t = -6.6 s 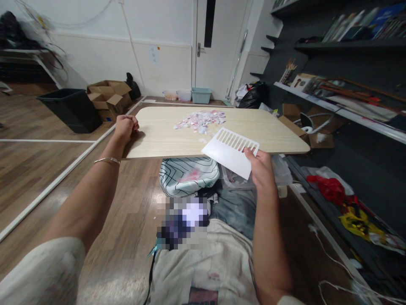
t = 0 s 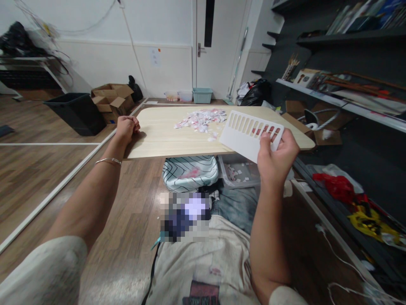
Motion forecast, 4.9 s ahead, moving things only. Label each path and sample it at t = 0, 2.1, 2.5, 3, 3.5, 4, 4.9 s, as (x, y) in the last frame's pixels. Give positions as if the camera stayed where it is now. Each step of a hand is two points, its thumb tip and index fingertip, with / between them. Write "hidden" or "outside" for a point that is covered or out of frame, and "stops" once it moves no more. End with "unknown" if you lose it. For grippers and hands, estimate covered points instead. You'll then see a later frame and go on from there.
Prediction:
white slotted plastic scraper: (251, 137) hidden (255, 142) (232, 136) (238, 134) (241, 135) (252, 140)
left hand: (140, 109)/(137, 124) (139, 124)/(134, 121) (138, 121)/(135, 124) (142, 119)/(135, 124) (142, 119)/(135, 124) (140, 119)/(135, 124) (140, 122)/(134, 124)

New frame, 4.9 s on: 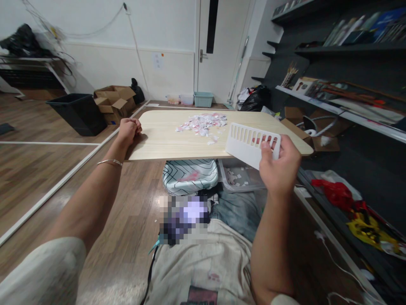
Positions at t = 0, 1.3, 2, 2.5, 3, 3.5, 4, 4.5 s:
white slotted plastic scraper: (252, 146) (249, 142) (260, 149) (245, 141) (249, 145) (238, 142) (239, 144) (240, 146)
right hand: (260, 140)/(262, 143) (258, 138)/(260, 141) (264, 142)/(269, 147) (257, 138)/(255, 138) (258, 140)/(260, 140) (246, 140)/(248, 141) unknown

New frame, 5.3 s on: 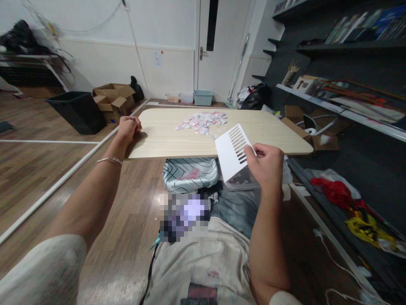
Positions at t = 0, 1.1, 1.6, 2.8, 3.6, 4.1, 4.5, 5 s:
white slotted plastic scraper: hidden (227, 150) (227, 150) (237, 151) (255, 152) (258, 153) (265, 157) (264, 156)

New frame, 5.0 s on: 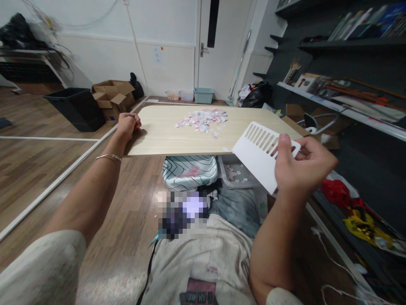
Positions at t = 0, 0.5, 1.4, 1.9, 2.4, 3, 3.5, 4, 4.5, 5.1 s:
white slotted plastic scraper: (265, 154) (266, 158) (258, 154) (255, 152) (257, 150) (241, 145) (240, 146) (242, 145) stops
right hand: (277, 129)/(285, 151) (278, 130)/(286, 151) (270, 131)/(279, 151) (268, 131)/(275, 150) (271, 134)/(276, 149) (244, 146)/(257, 149) (240, 148)/(250, 152) (244, 145)/(249, 149) (243, 145)/(253, 148) (244, 143)/(250, 146)

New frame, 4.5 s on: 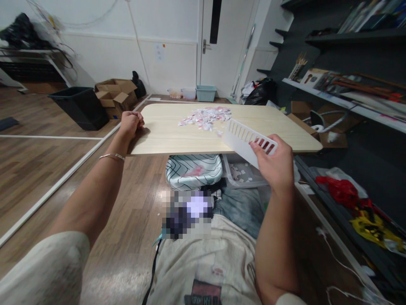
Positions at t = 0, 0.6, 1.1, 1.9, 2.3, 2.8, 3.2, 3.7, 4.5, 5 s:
right hand: (249, 144)/(260, 147) (249, 142)/(256, 145) (249, 144)/(257, 143) (240, 146)/(248, 150) (240, 146)/(250, 151) (242, 146)/(246, 149) (243, 146)/(248, 150) (248, 144)/(255, 153) (249, 144)/(258, 153) (251, 142)/(260, 152)

